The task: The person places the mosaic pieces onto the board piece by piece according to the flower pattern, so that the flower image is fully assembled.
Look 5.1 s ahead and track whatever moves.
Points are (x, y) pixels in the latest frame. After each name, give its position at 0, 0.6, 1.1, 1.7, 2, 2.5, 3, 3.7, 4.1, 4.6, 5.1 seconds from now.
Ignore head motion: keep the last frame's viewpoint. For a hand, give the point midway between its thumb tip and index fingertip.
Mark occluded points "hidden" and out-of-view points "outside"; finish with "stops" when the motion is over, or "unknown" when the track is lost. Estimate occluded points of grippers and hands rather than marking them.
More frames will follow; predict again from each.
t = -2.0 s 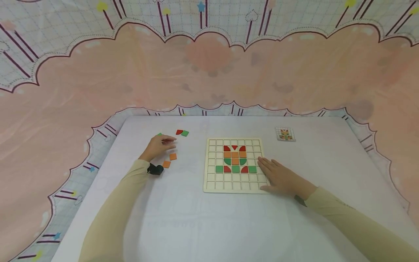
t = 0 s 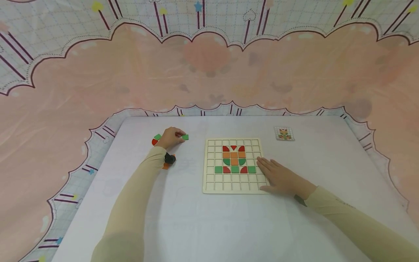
green square tile: (185, 138) (193, 143) (209, 155) (228, 168) (233, 173) (235, 175) stops
left hand: (181, 138) (189, 143) (204, 155) (223, 169) (228, 174) (231, 177) (231, 177) (229, 177) (226, 176) (198, 162) (171, 158)

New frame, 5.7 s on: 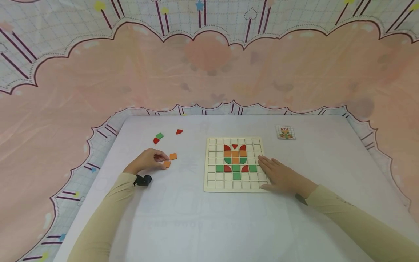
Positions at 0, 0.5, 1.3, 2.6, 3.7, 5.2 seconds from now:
orange square tile: (166, 164) (167, 163) (174, 160) (224, 174) (228, 176) (228, 176)
left hand: (163, 164) (162, 163) (169, 161) (219, 176) (221, 177) (171, 156)

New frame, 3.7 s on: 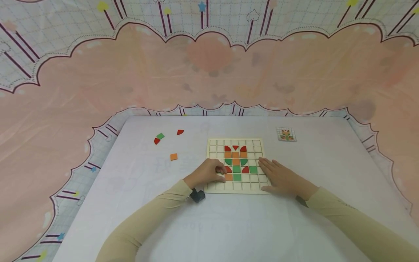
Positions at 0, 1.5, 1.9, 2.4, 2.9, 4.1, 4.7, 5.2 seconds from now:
orange square tile: (174, 157) (174, 157) (173, 156) (174, 156) (179, 156) (224, 164) (241, 173) (245, 177)
left hand: (222, 178) (171, 156) (168, 157) (169, 157) (175, 158) (220, 165) (237, 174) (241, 178)

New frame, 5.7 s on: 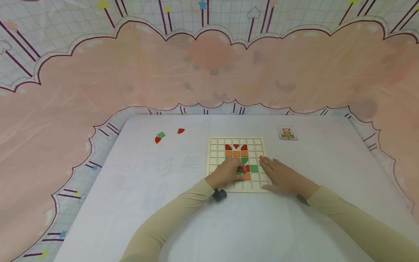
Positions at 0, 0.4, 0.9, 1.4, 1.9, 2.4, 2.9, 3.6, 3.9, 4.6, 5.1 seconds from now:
left hand: (241, 177) (241, 177) (236, 174) (214, 155) (185, 133) (177, 129) (178, 131) (175, 134) (176, 134) (178, 134) (182, 136)

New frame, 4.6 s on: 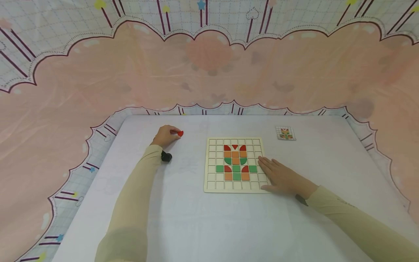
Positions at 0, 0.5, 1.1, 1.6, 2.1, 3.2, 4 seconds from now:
red quarter-circle tile: (180, 134) (185, 135) (199, 142) (221, 151) (240, 164) (254, 176) (253, 176)
left hand: (176, 135) (180, 137) (195, 143) (217, 152) (236, 166) (249, 178) (246, 177)

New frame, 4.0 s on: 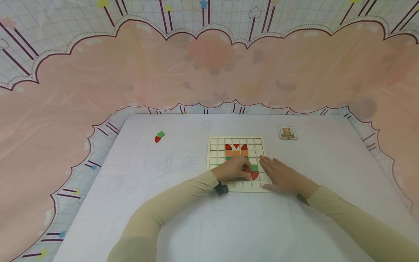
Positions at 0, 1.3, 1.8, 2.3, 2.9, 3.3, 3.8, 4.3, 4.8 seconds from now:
left hand: (247, 176) (186, 141) (164, 137) (155, 138) (154, 141) (154, 142) (155, 144) stops

